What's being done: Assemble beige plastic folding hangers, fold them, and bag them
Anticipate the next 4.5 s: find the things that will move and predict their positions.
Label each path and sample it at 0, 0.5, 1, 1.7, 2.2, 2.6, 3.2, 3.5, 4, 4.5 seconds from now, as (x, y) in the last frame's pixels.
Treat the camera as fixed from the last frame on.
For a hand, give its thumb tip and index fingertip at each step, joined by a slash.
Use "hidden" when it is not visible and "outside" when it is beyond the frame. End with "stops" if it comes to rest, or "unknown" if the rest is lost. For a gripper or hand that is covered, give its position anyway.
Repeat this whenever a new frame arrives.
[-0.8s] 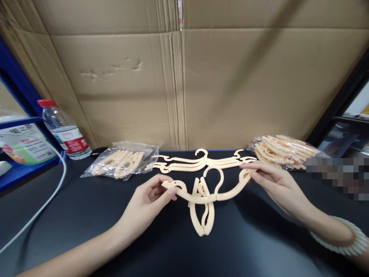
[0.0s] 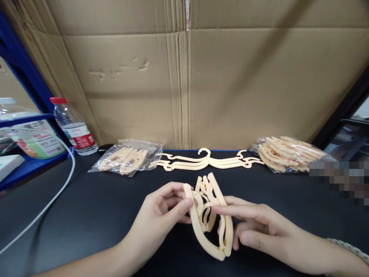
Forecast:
beige plastic folding hanger: (205, 202) (205, 202) (205, 202) (205, 202) (205, 203) (204, 200) (200, 194) stops
beige plastic folding hanger: (212, 222) (211, 221) (209, 217) (211, 227) (233, 194) (226, 197) (222, 195) stops
left hand: (195, 198)/(194, 195) (201, 212)/(192, 205) (198, 206)/(189, 200) (201, 213)/(199, 205) (197, 251)/(216, 216) (199, 264)/(219, 221) (194, 264)/(213, 215) (195, 263)/(214, 216) (182, 206)/(193, 202) (181, 208)/(188, 207)
right hand: (240, 237)/(215, 212) (248, 276)/(214, 216) (243, 257)/(215, 227) (252, 271)/(218, 226) (237, 192)/(228, 190) (236, 215)/(221, 191) (234, 224)/(214, 200) (234, 224)/(214, 199) (237, 202)/(224, 183) (238, 200)/(223, 190)

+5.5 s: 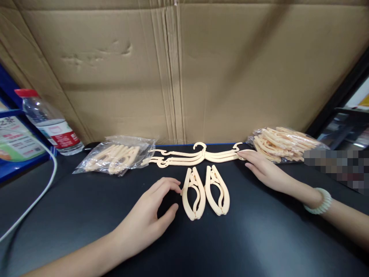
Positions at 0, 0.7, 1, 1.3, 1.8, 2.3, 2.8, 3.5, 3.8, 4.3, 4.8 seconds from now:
beige plastic folding hanger: (205, 158) (207, 161) (211, 151) (220, 136) (207, 154) (203, 159) (202, 159) (204, 160) (208, 201) (216, 229) (204, 235)
left hand: (174, 202)/(182, 196) (173, 203)/(181, 197) (171, 197)/(177, 188) (170, 187)/(171, 173) (170, 188)/(165, 159) (172, 185)/(177, 175) (173, 186)/(178, 177) (173, 185)/(175, 175) (179, 185)/(175, 183) (187, 194)/(180, 207) (192, 199)/(185, 202)
right hand: (246, 164)/(236, 155) (241, 166)/(239, 168) (244, 160)/(243, 161) (253, 156)/(252, 156) (248, 166)/(242, 163) (248, 170)/(241, 166) (257, 166)/(244, 163) (248, 167)/(242, 158) (247, 170)/(240, 162) (239, 204)/(246, 208) (240, 237)/(218, 225)

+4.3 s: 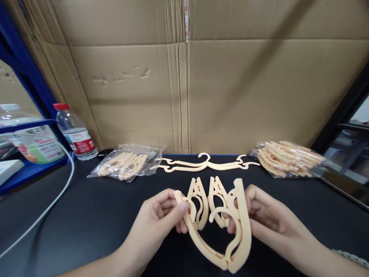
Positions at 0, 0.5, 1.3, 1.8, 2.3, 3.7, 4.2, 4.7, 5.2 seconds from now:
beige plastic folding hanger: (219, 235) (207, 240) (214, 239) (220, 243) (246, 198) (246, 202) stops
left hand: (193, 201)/(186, 214) (197, 206)/(191, 209) (203, 224)/(202, 212) (207, 233)/(209, 214) (193, 218)/(201, 204) (189, 219)/(196, 211) (190, 215)/(193, 208) (191, 214)/(194, 208) (190, 210)/(193, 205)
right hand: (241, 214)/(248, 219) (242, 246)/(221, 234) (249, 271)/(219, 243) outside/(218, 239) (242, 189)/(234, 188) (361, 158)/(343, 157) (245, 169)/(234, 160) (243, 174)/(235, 167) (245, 173)/(236, 166)

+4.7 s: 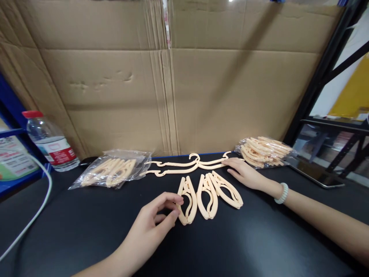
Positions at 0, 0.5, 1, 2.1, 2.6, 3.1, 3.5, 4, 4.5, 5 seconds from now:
beige plastic folding hanger: (198, 165) (199, 165) (200, 167) (201, 159) (196, 168) (194, 171) (195, 174) (196, 197) (194, 212) (198, 229)
left hand: (181, 210)/(184, 205) (180, 207)/(183, 203) (182, 207)/(184, 202) (160, 183)/(152, 171) (172, 195)/(160, 171) (170, 191)/(170, 180) (168, 191)/(170, 182) (169, 193)/(172, 185) (171, 190)/(166, 176) (186, 207)/(184, 190)
right hand: (228, 170)/(220, 164) (230, 169)/(222, 163) (227, 171)/(223, 170) (238, 163)/(238, 165) (233, 171)/(230, 168) (236, 171)/(231, 169) (237, 170)/(230, 167) (234, 173)/(227, 170) (226, 187)/(217, 176) (214, 226)/(208, 228)

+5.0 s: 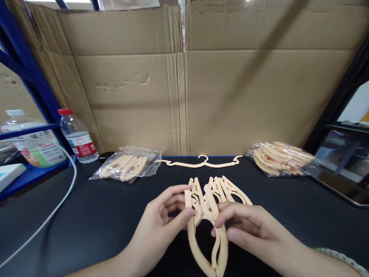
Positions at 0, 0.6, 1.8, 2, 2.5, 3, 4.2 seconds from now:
beige plastic folding hanger: (195, 194) (195, 194) (195, 194) (195, 194) (191, 199) (181, 186) (180, 184)
beige plastic folding hanger: (217, 192) (217, 192) (217, 192) (217, 192) (213, 196) (200, 185) (198, 184)
beige plastic folding hanger: (236, 195) (236, 195) (236, 195) (236, 195) (233, 196) (218, 188) (217, 185)
beige plastic folding hanger: (208, 231) (206, 232) (263, 188) (260, 195) (252, 192) (238, 187) (236, 184)
left hand: (195, 207)/(193, 190) (199, 214)/(197, 199) (192, 219)/(199, 201) (194, 231)/(207, 212) (209, 275)/(213, 217) (195, 240)/(200, 200) (181, 198)/(187, 186)
right hand: (224, 230)/(217, 231) (234, 256)/(210, 224) (252, 170)/(262, 184) (248, 181)/(258, 191) (243, 247)/(224, 197) (217, 225)/(209, 188) (232, 165)/(228, 166)

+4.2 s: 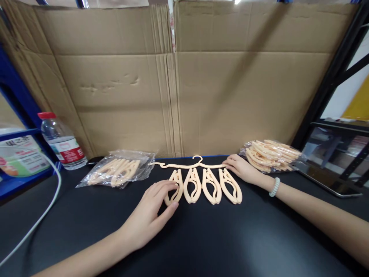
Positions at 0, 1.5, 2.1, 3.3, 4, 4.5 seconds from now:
beige plastic folding hanger: (199, 164) (189, 174) (194, 174) (201, 229) (197, 229) (199, 234)
left hand: (175, 202)/(181, 188) (173, 202)/(178, 191) (170, 197)/(170, 188) (188, 214)/(186, 206) (189, 220)/(188, 204) (195, 227)/(194, 211)
right hand: (226, 165)/(222, 166) (236, 184)/(226, 180) (252, 174)/(235, 170) (221, 199)/(228, 198) (220, 241)/(201, 218) (229, 267)/(200, 226)

